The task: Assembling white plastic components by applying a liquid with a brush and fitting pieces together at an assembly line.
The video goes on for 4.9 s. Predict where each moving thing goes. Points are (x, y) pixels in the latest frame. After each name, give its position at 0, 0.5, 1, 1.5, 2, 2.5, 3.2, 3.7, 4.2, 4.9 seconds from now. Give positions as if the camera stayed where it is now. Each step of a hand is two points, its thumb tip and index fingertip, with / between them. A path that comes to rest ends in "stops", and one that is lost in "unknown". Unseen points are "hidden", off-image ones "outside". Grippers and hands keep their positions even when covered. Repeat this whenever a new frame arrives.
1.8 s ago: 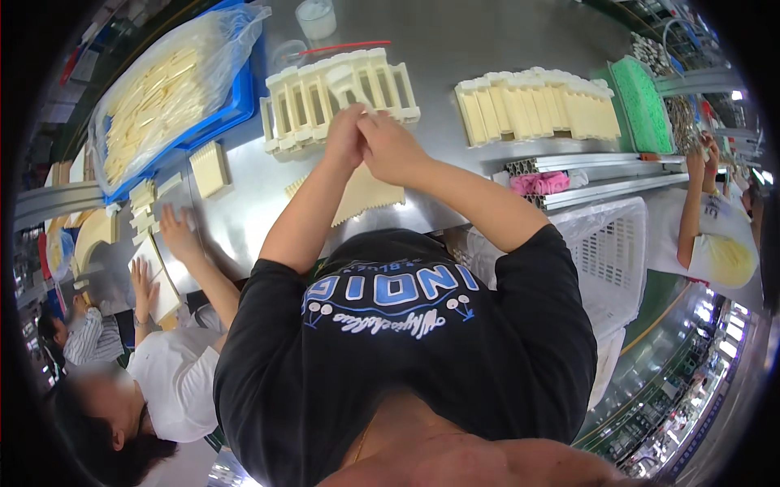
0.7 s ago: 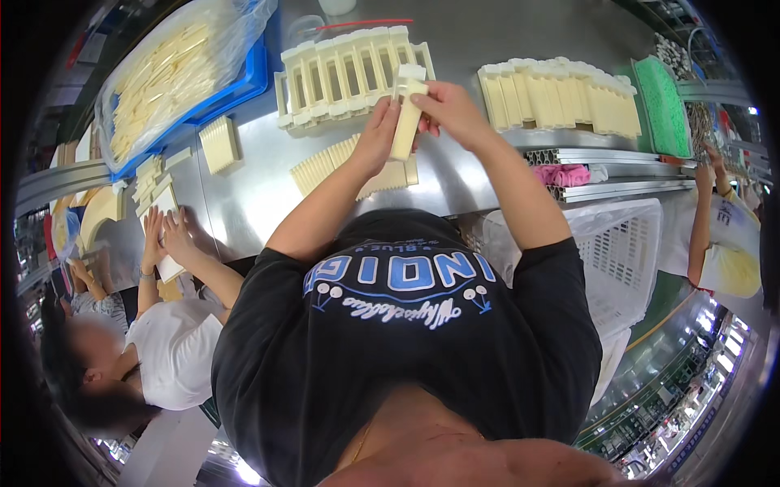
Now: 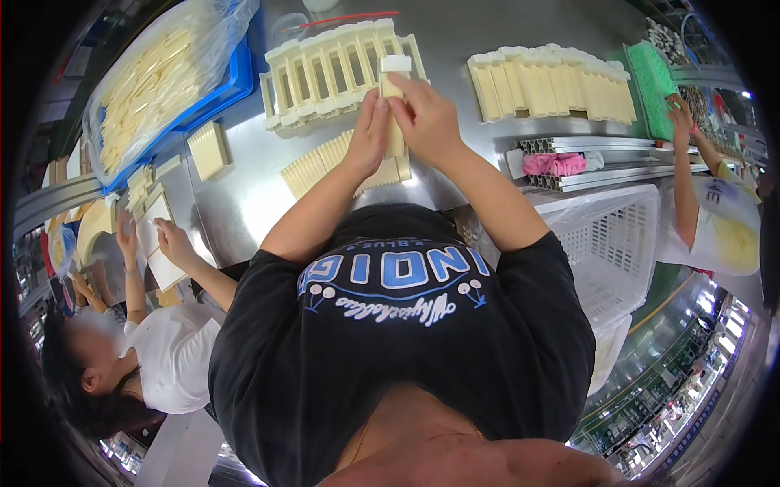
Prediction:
row of cream pleated inserts: (331, 167) (331, 167) (331, 167) (331, 167) (331, 167) (331, 167) (349, 164) (372, 152) stops
stack of assembled plastic cartridges: (551, 85) (551, 85) (551, 85) (551, 85) (571, 85) (590, 85) (581, 83) stops
white plastic frame: (394, 103) (392, 91) (508, 88) (516, 81) hidden hidden hidden hidden hidden hidden
cream pleated insert: (395, 114) (394, 99) (508, 92) (516, 86) hidden hidden hidden hidden hidden hidden
white plastic frame: (282, 83) (282, 83) (282, 83) (282, 83) (282, 83) (282, 83) (282, 83) (282, 83) (282, 80) (378, 80)
cream pleated insert: hidden hidden hidden hidden hidden hidden (404, 154) (434, 155) (444, 146) (388, 85)
left hand: (378, 99)/(390, 86) (400, 96)/(399, 88) (424, 129)/(424, 113) (402, 134)/(405, 127) (399, 136)/(404, 129) (394, 136)/(398, 129) (287, 164)/(260, 163) (332, 162)/(306, 156) (282, 86)/(273, 88) (367, 78)/(387, 78)
right hand: (395, 102)/(394, 79) (399, 100)/(393, 85) (506, 92)/(513, 79) (505, 84)/(514, 74) (477, 88)/(474, 61) (508, 78)/(508, 56) (418, 147)/(424, 138) (433, 146)/(442, 122) (446, 138)/(446, 133) (386, 74)/(388, 68)

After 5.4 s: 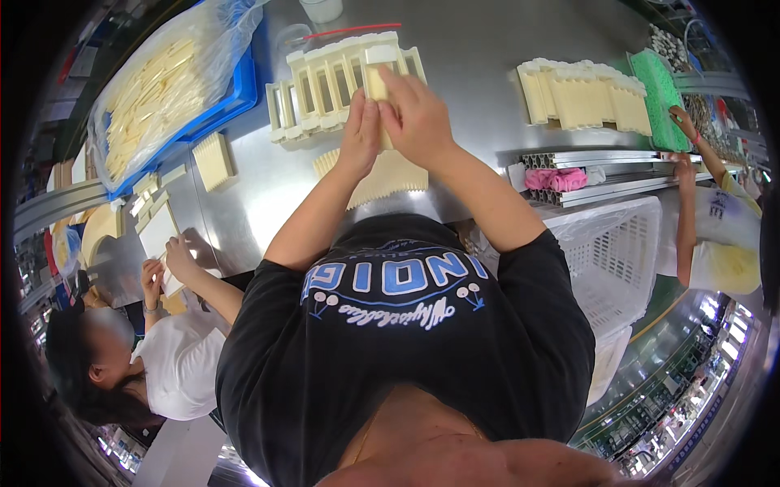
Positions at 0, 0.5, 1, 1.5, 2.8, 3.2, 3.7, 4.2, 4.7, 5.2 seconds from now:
white plastic frame: (383, 93) (429, 78) hidden hidden hidden hidden hidden hidden hidden hidden
cream pleated insert: (381, 100) (431, 86) hidden hidden hidden hidden hidden hidden hidden hidden
white plastic frame: (303, 89) (303, 89) (297, 89) (294, 91) (391, 97) (394, 94) (442, 78) hidden hidden hidden
cream pleated insert: hidden hidden hidden (420, 159) (393, 109) (395, 106) (443, 86) hidden hidden hidden
white plastic frame: (323, 84) (323, 84) (323, 84) (323, 84) (323, 84) (323, 84) (323, 84) (313, 90) (309, 79) (386, 100)
cream pleated insert: hidden hidden hidden hidden (434, 162) (434, 162) (434, 162) (434, 162) (449, 136) (392, 120)
left hand: (367, 100)/(374, 87) (437, 124)/(430, 96) (309, 88)/(288, 80) (293, 89)/(288, 93) (373, 91)/(389, 81) (375, 89)/(388, 78) (440, 124)/(433, 92) (319, 83)/(303, 82) (310, 80)/(309, 81) (367, 90)/(376, 80)
right hand: (384, 102)/(385, 74) (425, 89)/(433, 74) (445, 113)/(451, 111) (417, 149)/(422, 142) (398, 111)/(407, 74) (400, 109)/(407, 72) (440, 86)/(446, 75) (439, 128)/(445, 118) (436, 131)/(441, 129) (391, 110)/(400, 79)

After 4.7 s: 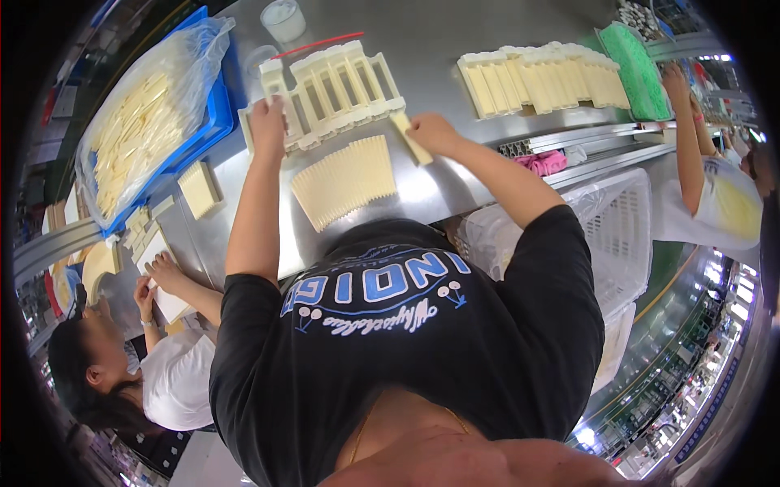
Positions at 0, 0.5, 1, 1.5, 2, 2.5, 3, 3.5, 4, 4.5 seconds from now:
white plastic frame: (279, 100) (349, 112) (345, 100) (526, 85) hidden hidden hidden hidden hidden hidden
cream pleated insert: (412, 138) (332, 134) (337, 115) (528, 88) hidden hidden hidden hidden hidden hidden
white plastic frame: (308, 94) (308, 94) (308, 94) (308, 94) (288, 120) (307, 97) (346, 102) (353, 101) (362, 100) (363, 95)
cream pleated insert: hidden hidden hidden hidden hidden (390, 163) (369, 119) (365, 116) (369, 111) (365, 104)
left hand: (280, 100)/(280, 101) (333, 103)/(343, 92) (343, 94)/(357, 88) (347, 105)/(356, 100) (292, 102)/(284, 101) (307, 95)/(303, 98) (346, 100)/(351, 100) (339, 99)/(355, 84) (339, 93)/(355, 79) (372, 100)/(358, 88)
right hand: (410, 134)/(416, 131) (358, 120)/(363, 88) (368, 119)/(359, 86) (513, 92)/(515, 80) (453, 103)/(460, 95) (388, 158)/(392, 154) (370, 107)/(373, 113) (366, 115)/(378, 80) (369, 111)/(381, 74) (371, 114)/(367, 88)

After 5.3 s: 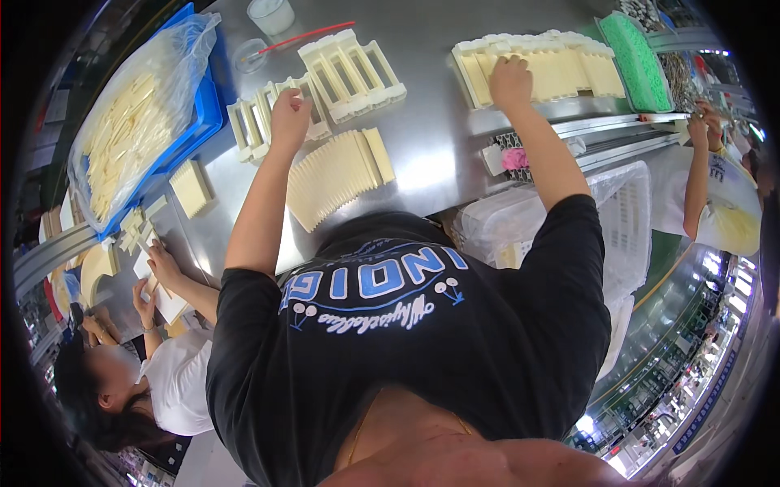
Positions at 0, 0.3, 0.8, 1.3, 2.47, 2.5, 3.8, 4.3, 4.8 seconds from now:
white plastic frame: (325, 79) (321, 80) (284, 90) (320, 111) (340, 94) (342, 93) hidden hidden hidden
cream pleated insert: (379, 155) (379, 154) (384, 143) (346, 116) (350, 96) (352, 95) hidden hidden hidden
white plastic frame: (342, 71) (342, 71) (342, 71) hidden hidden hidden (303, 89) (353, 104) (345, 95)
cream pleated insert: hidden hidden (368, 165) (368, 165) (368, 165) (368, 165) (365, 137) (367, 94) (354, 106)
left hand: (309, 98)/(299, 90) (322, 83)/(309, 86) (294, 84)/(295, 84) (332, 89)/(345, 80) (341, 80)/(356, 69) (341, 81)/(357, 69) (301, 86)/(301, 86) (350, 90)/(358, 91) (331, 88)/(345, 73)
right hand: (492, 76)/(504, 65) (376, 154)/(383, 145) (383, 136)/(387, 132) (357, 102)/(365, 74) (366, 103)/(361, 70) (367, 103)/(362, 70) (377, 145)/(379, 140) (373, 81)/(368, 81) (361, 108)/(365, 70)

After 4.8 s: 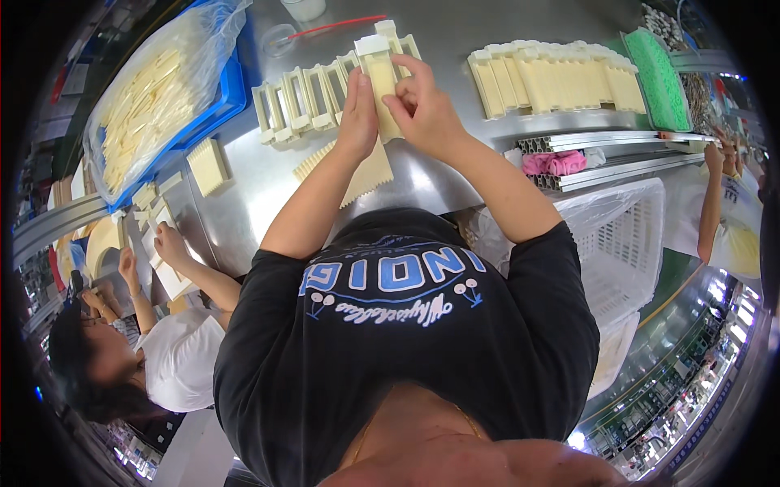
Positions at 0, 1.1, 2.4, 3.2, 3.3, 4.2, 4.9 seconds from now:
white plastic frame: (378, 84) (520, 81) hidden hidden hidden hidden hidden
cream pleated insert: (384, 96) (522, 85) hidden hidden hidden hidden hidden
white plastic frame: (390, 40) (390, 40) (331, 80) (378, 77) (371, 69) (510, 73) hidden
cream pleated insert: hidden hidden (387, 145) (381, 93) (372, 86) (508, 81) hidden
left hand: (360, 77)/(375, 64) (399, 93)/(396, 77) (340, 76)/(344, 75) (361, 75)/(375, 62) (367, 73)/(377, 62) (383, 89)/(391, 86) (412, 71)/(422, 64)
right hand: (391, 99)/(397, 62) (501, 80)/(508, 64) (380, 137)/(383, 127) (384, 92)/(386, 60) (391, 88)/(386, 55) (502, 86)/(507, 80) (387, 157)/(389, 138)

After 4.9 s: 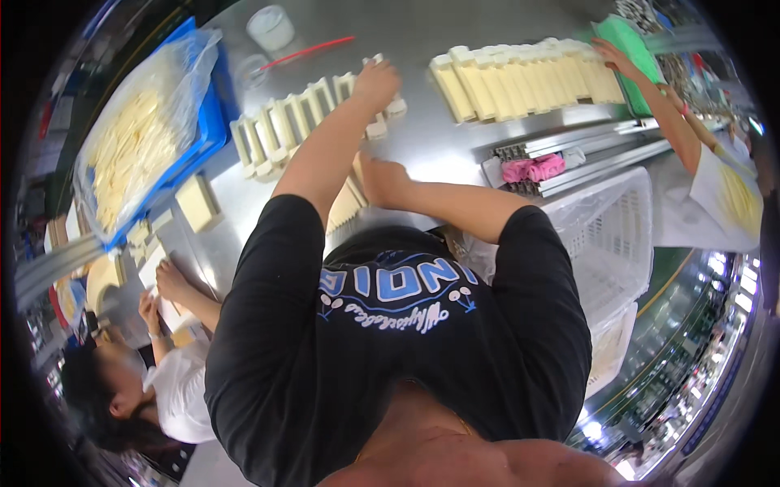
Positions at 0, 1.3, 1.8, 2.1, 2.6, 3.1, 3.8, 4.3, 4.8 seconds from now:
row of cream pleated inserts: (341, 205) (341, 205) (341, 205) (341, 205) (341, 205) (341, 205) (322, 202) (373, 186) (371, 186)
white plastic frame: (386, 85) (351, 109) (359, 105) (353, 100) (448, 96) (461, 86) hidden hidden hidden
cream pleated insert: (363, 178) (360, 116) (366, 114) (358, 106) (447, 100) (459, 91) hidden hidden hidden
white plastic frame: (370, 112) (370, 112) (370, 112) (370, 112) (370, 112) (370, 112) (370, 112) (370, 112) (382, 97)
cream pleated insert: hidden hidden hidden hidden hidden hidden (352, 180) (404, 170) (413, 166)
left hand: (385, 90)/(394, 81) (343, 98)/(356, 85) (343, 96)/(358, 82) (358, 95)/(357, 80) (384, 130)/(380, 108) (357, 125)/(357, 114) (285, 211)/(258, 206) (348, 197)/(330, 169) (374, 95)/(380, 90)
right hand: (368, 179)/(368, 160) (370, 115)/(379, 73) (372, 114)/(382, 74) (376, 110)/(369, 82) (432, 98)/(437, 89) (450, 93)/(453, 85) (370, 161)/(375, 159) (409, 176)/(416, 174) (411, 168)/(415, 147)

